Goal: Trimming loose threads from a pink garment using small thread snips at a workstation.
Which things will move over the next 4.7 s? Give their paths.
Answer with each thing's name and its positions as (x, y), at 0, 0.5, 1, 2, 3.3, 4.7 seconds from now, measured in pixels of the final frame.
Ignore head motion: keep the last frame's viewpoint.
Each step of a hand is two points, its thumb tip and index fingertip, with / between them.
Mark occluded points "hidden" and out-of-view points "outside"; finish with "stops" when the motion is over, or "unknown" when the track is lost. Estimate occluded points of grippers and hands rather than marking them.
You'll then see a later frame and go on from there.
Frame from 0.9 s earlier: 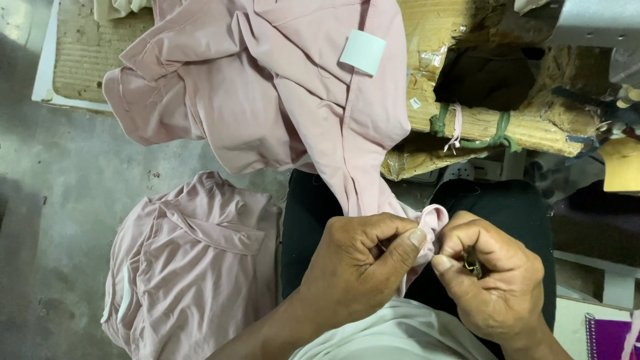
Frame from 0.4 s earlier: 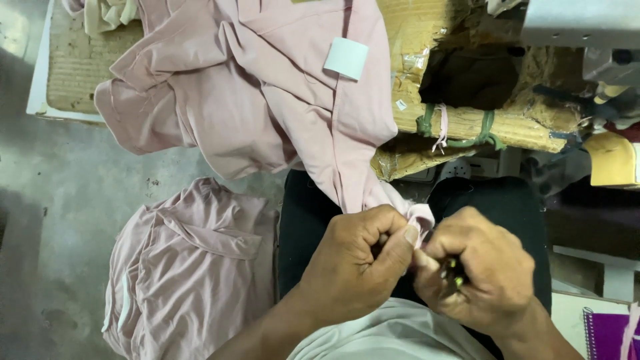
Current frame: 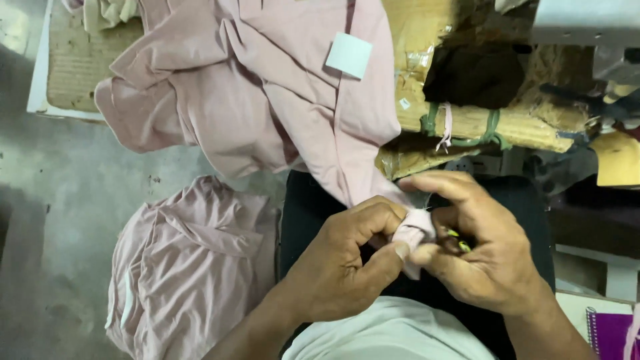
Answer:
small thread snips: (456, 241) (468, 216) (474, 220) (448, 263) (456, 240) (429, 254)
left hand: (406, 244)/(395, 258) (410, 255)/(405, 251) (389, 248)/(404, 246) (391, 247)/(405, 242) (396, 252)/(406, 254) (395, 250)/(407, 256)
right hand: (414, 251)/(415, 195) (434, 213)/(434, 224) (442, 220)/(441, 238) (423, 254)/(437, 222) (442, 240)/(441, 217) (414, 257)/(408, 232)

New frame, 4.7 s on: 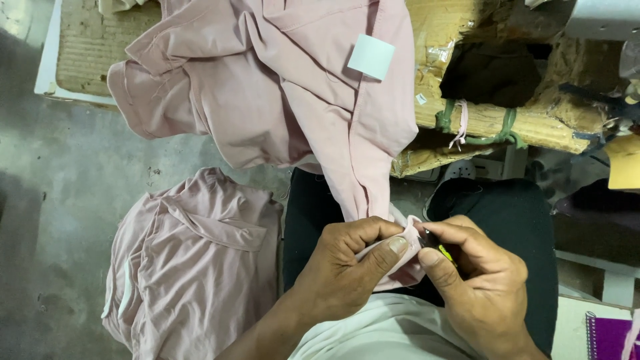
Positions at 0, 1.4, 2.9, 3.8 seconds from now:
small thread snips: (440, 249) (438, 293) (437, 249) (433, 260)
left hand: (408, 243)/(418, 250) (371, 205)/(378, 192) (400, 252)/(405, 192) (402, 260)/(412, 203)
right hand: (425, 252)/(419, 227) (408, 271)/(405, 257) (416, 248)/(431, 227) (413, 259)/(424, 239)

